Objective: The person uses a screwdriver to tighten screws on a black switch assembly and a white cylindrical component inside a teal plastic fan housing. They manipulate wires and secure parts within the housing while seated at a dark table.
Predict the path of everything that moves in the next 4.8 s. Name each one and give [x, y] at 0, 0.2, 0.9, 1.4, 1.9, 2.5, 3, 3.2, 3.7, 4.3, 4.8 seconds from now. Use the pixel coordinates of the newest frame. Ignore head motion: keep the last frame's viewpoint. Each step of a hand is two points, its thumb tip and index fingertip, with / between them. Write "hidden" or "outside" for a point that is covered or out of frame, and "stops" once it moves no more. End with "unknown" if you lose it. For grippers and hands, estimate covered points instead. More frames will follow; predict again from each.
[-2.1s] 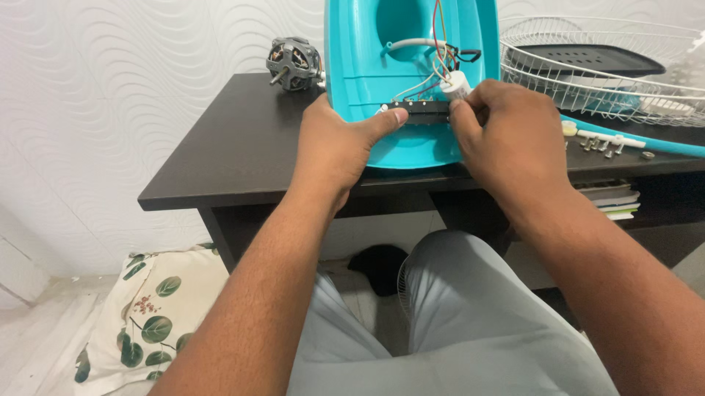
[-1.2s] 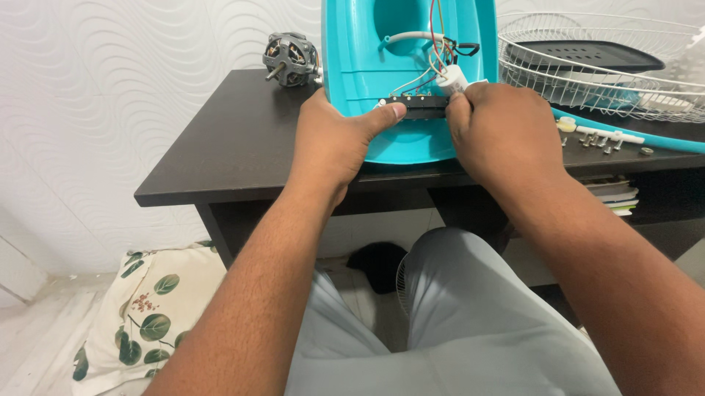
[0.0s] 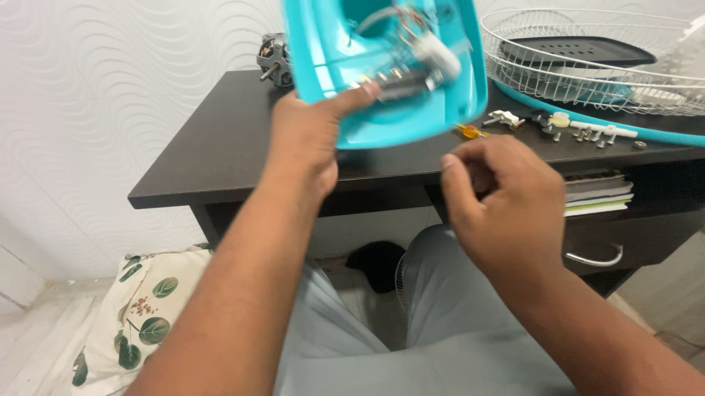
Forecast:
teal plastic fan housing: [383, 49] [326, 29] [323, 24] [465, 48] [416, 49] [401, 52] [399, 54] [398, 54] [400, 51] stops
yellow screwdriver: [471, 132] [471, 132] [481, 128] [479, 135] [492, 157] [493, 167] [499, 176] [497, 189] [504, 191] stops
small metal screw: hidden hidden hidden hidden [458, 95] [449, 101] stops
left hand: [378, 90]/[362, 76] [312, 38]/[300, 38] outside [442, 32]/[425, 39] [407, 88]/[387, 71] [388, 107]/[375, 90] stops
right hand: [452, 162]/[460, 162] [501, 139]/[507, 147] [488, 157]/[489, 142] [490, 159]/[489, 152] [504, 157]/[524, 171] [505, 159]/[509, 162] [491, 169]/[501, 171] [482, 177]/[491, 177] [497, 180]/[493, 177] [494, 181]/[487, 176] [496, 180]/[486, 175]

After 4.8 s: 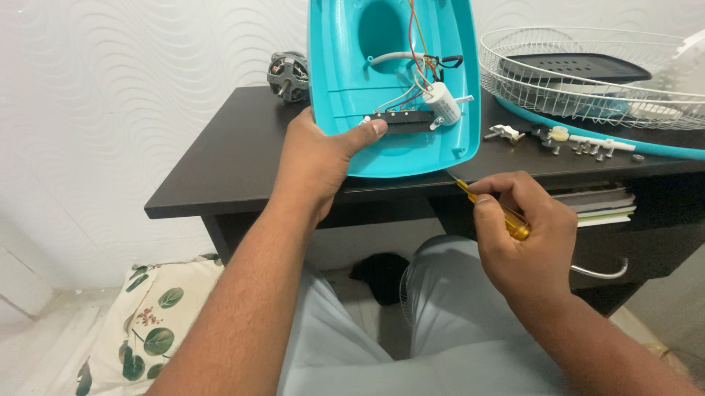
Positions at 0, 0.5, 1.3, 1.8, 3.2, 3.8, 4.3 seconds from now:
yellow screwdriver: [498, 209] [495, 208] [507, 151] [508, 136] [502, 109] [506, 102] [503, 118]
right hand: [487, 196]/[477, 191] [481, 198]/[471, 194] [490, 146]/[488, 140] [489, 126]/[491, 131] [485, 126]/[487, 97] [472, 100]/[486, 100] [483, 130]/[489, 110]

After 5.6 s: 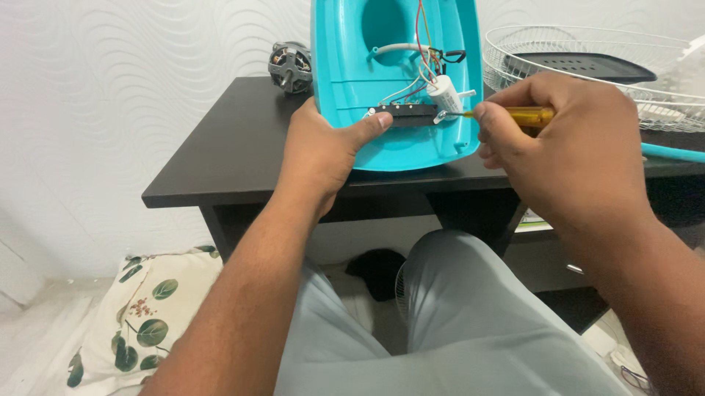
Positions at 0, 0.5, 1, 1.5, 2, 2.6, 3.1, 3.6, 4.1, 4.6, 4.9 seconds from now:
yellow screwdriver: [511, 116] [512, 127] [440, 154] [426, 158] [428, 159] [483, 108] [478, 110] [471, 113] [467, 112] stops
small metal screw: [443, 114] [398, 167] [397, 167] hidden hidden [444, 118] [440, 121] hidden hidden hidden hidden
right hand: [482, 111]/[491, 114] [486, 116]/[491, 105] [443, 172]/[440, 122] [402, 172]/[405, 153] [409, 184]/[409, 168] [455, 120]/[462, 111] [448, 123]/[453, 112] [445, 126]/[451, 115] [447, 125]/[450, 109] stops

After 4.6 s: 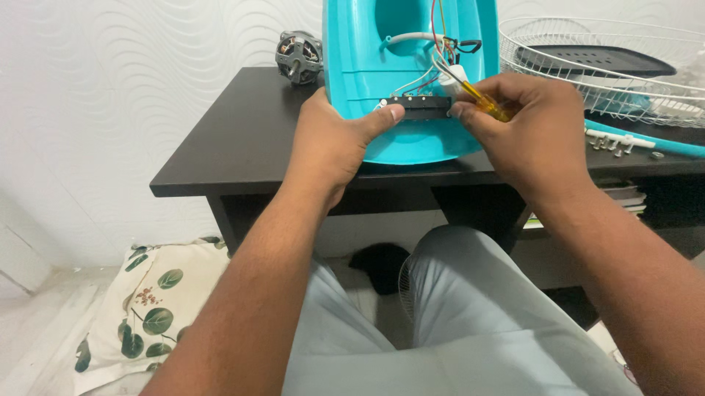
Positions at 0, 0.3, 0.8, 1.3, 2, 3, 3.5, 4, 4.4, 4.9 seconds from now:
yellow screwdriver: [481, 100] [477, 102] [478, 103] [480, 104] [473, 105] [479, 102] [480, 103] [476, 101] [472, 98] [510, 100]
right hand: [457, 111]/[463, 96] [456, 111]/[467, 96] [457, 111]/[470, 100] [456, 111]/[469, 97] [457, 115]/[457, 97] [458, 109]/[468, 99] [456, 111]/[470, 103] [458, 112]/[469, 101] [455, 107]/[470, 102] [530, 109]/[524, 99]

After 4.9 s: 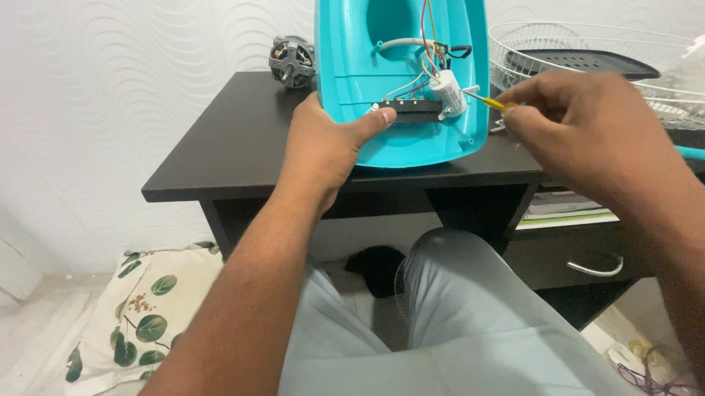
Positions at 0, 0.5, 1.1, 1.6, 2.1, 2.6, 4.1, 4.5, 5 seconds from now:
yellow screwdriver: [502, 107] [528, 110] [521, 104] [513, 104] [518, 97] [518, 92] [509, 97] [505, 101] [504, 104]
right hand: [521, 116]/[516, 106] [510, 113]/[521, 99] [497, 98]/[513, 110] [509, 120]/[526, 116] [509, 105]/[532, 108] [513, 106]/[541, 97] [523, 96]/[552, 122] [521, 103]/[550, 116] [503, 97]/[528, 109]

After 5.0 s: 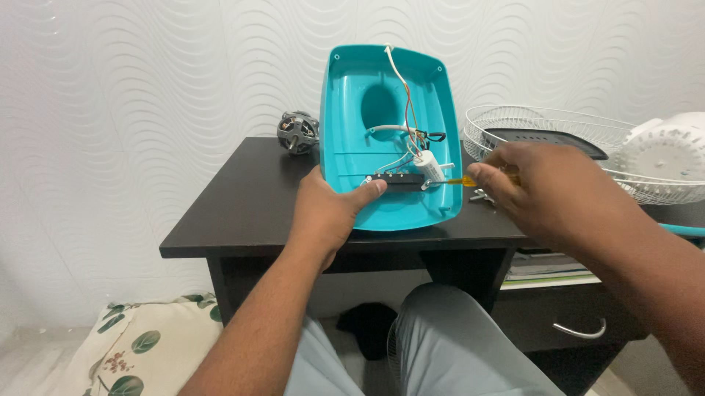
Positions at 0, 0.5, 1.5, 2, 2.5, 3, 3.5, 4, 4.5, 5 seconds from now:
right hand: [474, 175]/[496, 184] [468, 188]/[493, 169] [472, 192]/[489, 176] [467, 191]/[480, 169] [471, 187]/[482, 190] [460, 192]/[479, 171] [463, 185]/[479, 162] [468, 189]/[483, 178] [464, 191]/[482, 181] [468, 187]/[492, 179]

